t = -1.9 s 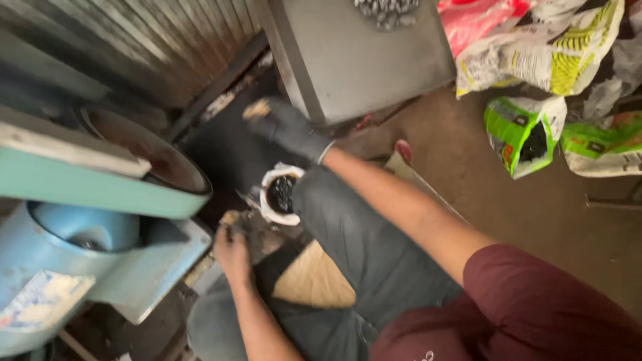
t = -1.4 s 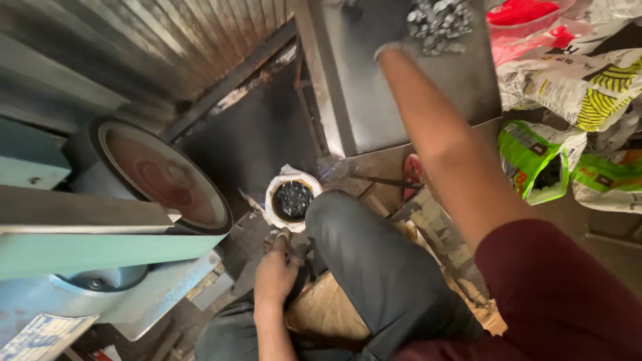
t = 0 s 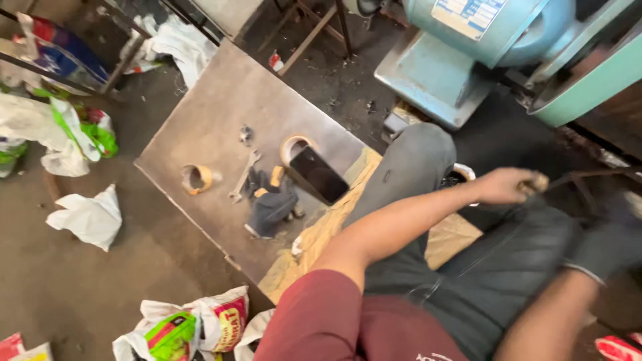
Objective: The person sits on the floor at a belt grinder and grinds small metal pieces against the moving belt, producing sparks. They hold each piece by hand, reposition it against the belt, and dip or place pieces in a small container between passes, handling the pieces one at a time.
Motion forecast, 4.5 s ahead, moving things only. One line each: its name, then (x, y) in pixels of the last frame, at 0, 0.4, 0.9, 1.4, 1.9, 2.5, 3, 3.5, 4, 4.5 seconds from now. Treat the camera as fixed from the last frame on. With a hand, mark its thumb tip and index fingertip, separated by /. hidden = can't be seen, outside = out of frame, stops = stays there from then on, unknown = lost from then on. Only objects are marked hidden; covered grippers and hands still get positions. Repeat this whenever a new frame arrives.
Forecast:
small metal piece: hidden hidden (516, 169) (516, 146) (508, 144) (509, 162) (515, 141) (507, 150) (511, 141) (504, 152)
left hand: (539, 201)/(566, 180) (516, 187)/(528, 168) (492, 162)/(503, 142) (487, 146)/(495, 142) (496, 152)/(506, 146) (482, 159)/(482, 163) (488, 139)/(500, 142) (491, 152)/(490, 143) (499, 144)/(496, 140) (483, 152)/(490, 151)
right hand: (577, 197)/(593, 194) (511, 197)/(543, 172) (504, 181)/(501, 177) (512, 137)/(507, 143) (497, 158)/(495, 160) (515, 167)/(518, 153) (537, 138)/(533, 135) (509, 161)/(509, 158) (509, 149)/(517, 149) (520, 155)/(524, 154)

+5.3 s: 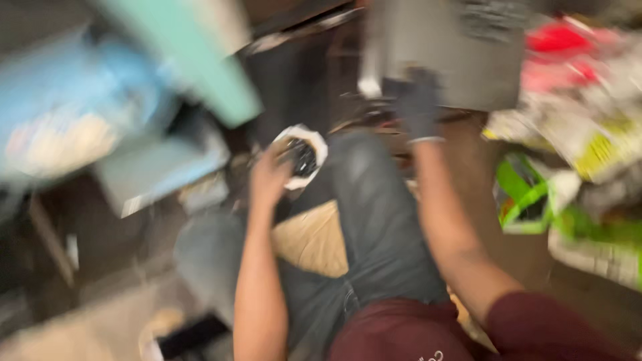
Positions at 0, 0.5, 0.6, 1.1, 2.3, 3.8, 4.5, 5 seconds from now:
small metal piece: hidden hidden hidden (273, 150) (263, 126) (262, 134) (260, 137) (264, 113)
left hand: (291, 163)/(286, 145) (290, 132)/(267, 107) (284, 142)/(261, 124) (271, 161)/(244, 129) (260, 145)/(261, 129) (253, 150)/(248, 142) (251, 145)/(254, 137) (256, 143)/(259, 124)
right hand: (392, 77)/(396, 65) (284, 152)/(275, 130) (284, 151)/(275, 127) (286, 162)/(278, 156) (260, 131)/(259, 131) (266, 142)/(270, 135) (269, 140)/(269, 125) (267, 99)/(265, 96)

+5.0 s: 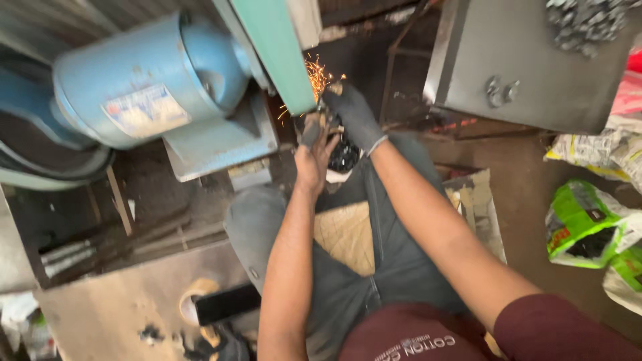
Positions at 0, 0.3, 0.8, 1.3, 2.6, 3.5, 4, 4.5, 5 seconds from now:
small metal piece: (322, 106) (327, 121) (317, 107) hidden hidden hidden hidden hidden hidden
small metal piece: (495, 99) (495, 99) (495, 99) hidden (314, 117) (310, 123) (331, 145) (317, 116) (324, 134)
left hand: (309, 134)/(314, 116) (307, 149)/(311, 128) (299, 137)/(309, 121) (343, 168)/(345, 147) (308, 146)/(304, 126) (310, 141)/(306, 129) (318, 148)/(322, 154) (310, 147)/(310, 131) (312, 150)/(309, 135)
right hand: (327, 93)/(325, 90) (334, 119)/(332, 110) (326, 100)/(321, 95) (487, 73)/(495, 62) (310, 122)/(310, 119) (316, 139)/(321, 131) (332, 150)/(322, 136) (328, 114)/(321, 111) (327, 145)/(325, 124)

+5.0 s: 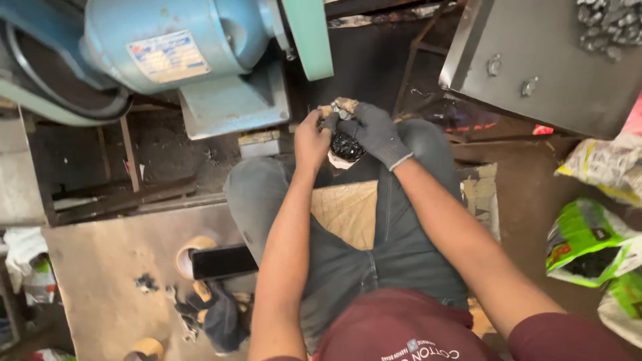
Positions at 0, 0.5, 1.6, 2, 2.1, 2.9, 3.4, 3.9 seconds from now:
small metal piece: (337, 109) (336, 108) (332, 96) (334, 104) (334, 85) hidden hidden hidden
small metal piece: (494, 65) (494, 65) (494, 65) (494, 65) (494, 65) (401, 102) (348, 123) (344, 129)
left hand: (323, 127)/(322, 112) (324, 127)/(321, 110) (319, 115)/(315, 101) (324, 114)/(328, 106) (322, 110)/(331, 99) (351, 144)/(354, 129) (327, 129)/(324, 112) (330, 133)/(316, 110)
right hand: (339, 121)/(340, 99) (337, 121)/(345, 109) (332, 104)/(341, 98) (345, 98)/(347, 91) (347, 84)/(345, 82) (487, 57)/(502, 50) (344, 135)/(343, 120) (337, 145)/(333, 135)

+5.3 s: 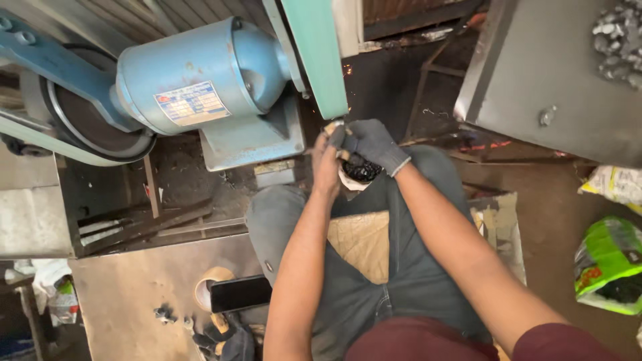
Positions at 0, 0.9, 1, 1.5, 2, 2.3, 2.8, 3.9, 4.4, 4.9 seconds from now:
small metal piece: (346, 129) (352, 114) (349, 123) (346, 138) (342, 127) (341, 125) (349, 133) hidden hidden hidden
small metal piece: (547, 116) (547, 116) (547, 116) (547, 116) (547, 116) (547, 116) (547, 116) hidden hidden (352, 139)
left hand: (338, 140)/(339, 133) (328, 139)/(340, 124) (337, 148)/(337, 129) (332, 154)/(332, 141) (332, 146)/(327, 139) (335, 141)/(330, 132) (336, 149)/(341, 139) (404, 137)/(406, 123) (336, 153)/(320, 135) (338, 153)/(336, 126)
right hand: (342, 141)/(342, 135) (361, 112)/(354, 106) (360, 129)/(355, 118) (351, 150)/(353, 140) (345, 140)/(349, 135) (346, 134)/(348, 129) (358, 134)/(363, 126) unknown

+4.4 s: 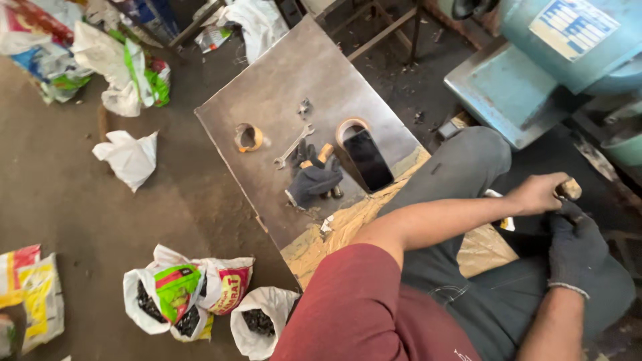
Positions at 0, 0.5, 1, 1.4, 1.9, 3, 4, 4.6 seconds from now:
small metal piece: hidden (624, 208) (613, 192) (597, 208) (592, 198) (599, 201) (614, 193) (607, 195)
left hand: (593, 198)/(602, 173) (573, 201)/(606, 185) (560, 193)/(570, 187) (568, 202)/(575, 196) (544, 198)/(553, 191) (553, 199)/(560, 188) (560, 191)/(566, 182) (553, 191)/(561, 191)
right hand: (558, 215)/(571, 213) (589, 227)/(583, 219) (596, 190)/(584, 189) (557, 206)/(556, 214) (571, 215)/(585, 211) (584, 214)/(601, 204) (593, 201)/(587, 202) (610, 206)/(607, 203)

